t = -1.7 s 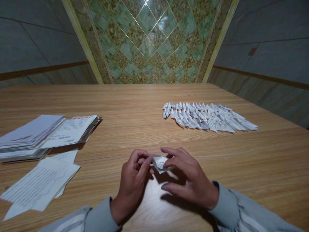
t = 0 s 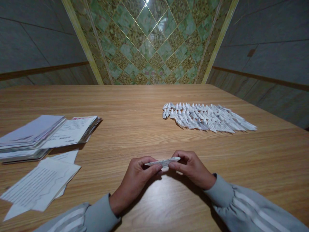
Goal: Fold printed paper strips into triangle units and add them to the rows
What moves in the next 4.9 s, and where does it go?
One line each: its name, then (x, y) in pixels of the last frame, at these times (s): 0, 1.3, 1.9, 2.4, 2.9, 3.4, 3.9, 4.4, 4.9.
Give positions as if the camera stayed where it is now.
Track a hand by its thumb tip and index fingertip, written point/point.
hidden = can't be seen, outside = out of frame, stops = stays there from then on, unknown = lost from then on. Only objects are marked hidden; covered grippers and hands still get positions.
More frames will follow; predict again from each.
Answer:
folded paper boat unit: (163, 162) (164, 163) (162, 159) (169, 129) (177, 124) stops
left hand: (162, 165)/(162, 172) (158, 156)/(158, 169) (153, 152)/(153, 163) (153, 152)/(155, 156) stops
right hand: (168, 165)/(174, 166) (172, 162)/(166, 171) (171, 159)/(174, 168) (178, 132)/(177, 136) (177, 127)/(183, 126) (178, 127)/(182, 124) (178, 125)/(181, 123) (177, 124)/(179, 126) (177, 124)/(180, 126)

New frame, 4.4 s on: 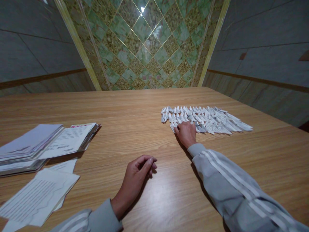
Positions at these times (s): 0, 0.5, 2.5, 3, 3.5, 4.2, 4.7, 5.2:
printed white paper sheet: (70, 140) (70, 140) (70, 140) (72, 139) (74, 138) (143, 152) (167, 166) (165, 164)
right hand: (176, 127)/(178, 130) (176, 127)/(178, 129) (172, 160)/(173, 164) (172, 161)/(173, 165) (172, 161)/(173, 166) (170, 170)/(164, 149) (175, 174)/(172, 181) (172, 166)/(179, 169)

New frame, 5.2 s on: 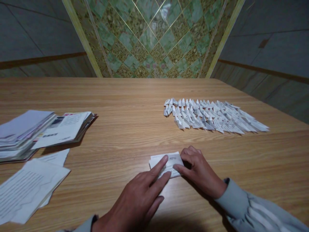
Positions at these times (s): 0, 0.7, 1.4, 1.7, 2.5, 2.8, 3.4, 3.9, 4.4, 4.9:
printed white paper sheet: (167, 165) (166, 164) (167, 165) (166, 165) (167, 166) (167, 166) (162, 164) (165, 166) (161, 177) (162, 171)
left hand: (156, 191)/(169, 174) (159, 195)/(169, 176) (160, 194)/(170, 176) (161, 195)/(168, 177) (155, 195)/(162, 181) (156, 188)/(158, 184) (157, 182)/(157, 182) (164, 198)/(167, 183) (153, 182)/(161, 181) (154, 176)/(157, 171)
right hand: (174, 166)/(181, 170) (175, 163)/(183, 166) (175, 163)/(182, 167) (177, 163)/(182, 163) (180, 168)/(178, 147) (182, 168)/(177, 149) (165, 175)/(167, 176) (167, 174)/(168, 177) (168, 176)/(167, 182) (169, 178)/(170, 179)

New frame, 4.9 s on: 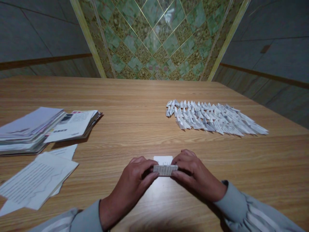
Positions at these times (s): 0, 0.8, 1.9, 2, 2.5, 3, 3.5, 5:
printed white paper sheet: (164, 167) (164, 166) (164, 164) (164, 164) (163, 163) (162, 163) (163, 162) (168, 159)
left hand: (156, 172)/(159, 168) (154, 170)/(158, 151) (159, 171)/(161, 168) (162, 177)/(166, 173) (160, 181)/(167, 174) (153, 184)/(163, 175) (153, 182)/(159, 173) (154, 175)/(162, 163)
right hand: (171, 175)/(172, 175) (171, 170)/(175, 173) (171, 166)/(176, 170) (171, 167)/(175, 170) (174, 166)/(175, 164) (170, 175)/(164, 164) (173, 173)/(168, 165) (171, 170)/(165, 155)

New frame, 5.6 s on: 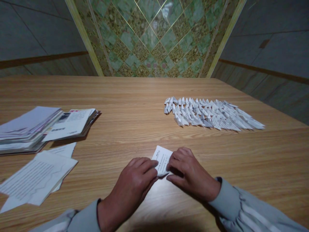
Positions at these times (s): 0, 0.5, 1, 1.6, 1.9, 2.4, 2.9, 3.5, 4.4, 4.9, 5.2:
printed white paper sheet: (162, 161) (161, 161) (161, 161) (162, 161) (162, 161) (162, 159) (164, 159) (164, 160) (163, 168) stops
left hand: (157, 175)/(157, 177) (155, 171)/(155, 172) (153, 170)/(150, 175) (154, 169)/(158, 167) (160, 176)/(160, 172) (159, 171)/(158, 172) (157, 170)/(159, 168) (160, 173)/(161, 173) (161, 178)/(163, 175) (162, 179)/(162, 177) (163, 180)/(164, 177)
right hand: (166, 178)/(168, 173) (166, 172)/(168, 173) (165, 169)/(169, 170) (167, 170)/(169, 167) (166, 169)/(167, 169) (162, 171)/(164, 173) (166, 166)/(168, 168) (166, 167)/(170, 174) (168, 172)/(173, 173) (168, 167)/(172, 169) (169, 165)/(172, 167)

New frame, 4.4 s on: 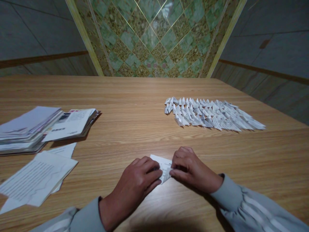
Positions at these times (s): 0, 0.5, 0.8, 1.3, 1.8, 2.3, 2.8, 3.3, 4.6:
left hand: (161, 178)/(163, 176) (163, 179)/(163, 177) (164, 181)/(164, 178) (162, 182)/(166, 178) (163, 185)/(168, 179) (162, 186)/(169, 178) (162, 187)/(169, 178) (155, 189)/(166, 180) (163, 190)/(172, 181)
right hand: (169, 172)/(174, 174) (169, 168)/(173, 170) (170, 166)/(172, 167) (168, 166)/(172, 166) (169, 167)/(171, 162) (179, 160)/(176, 143) (170, 180)/(171, 182) (178, 164)/(181, 170) (172, 166)/(171, 168)

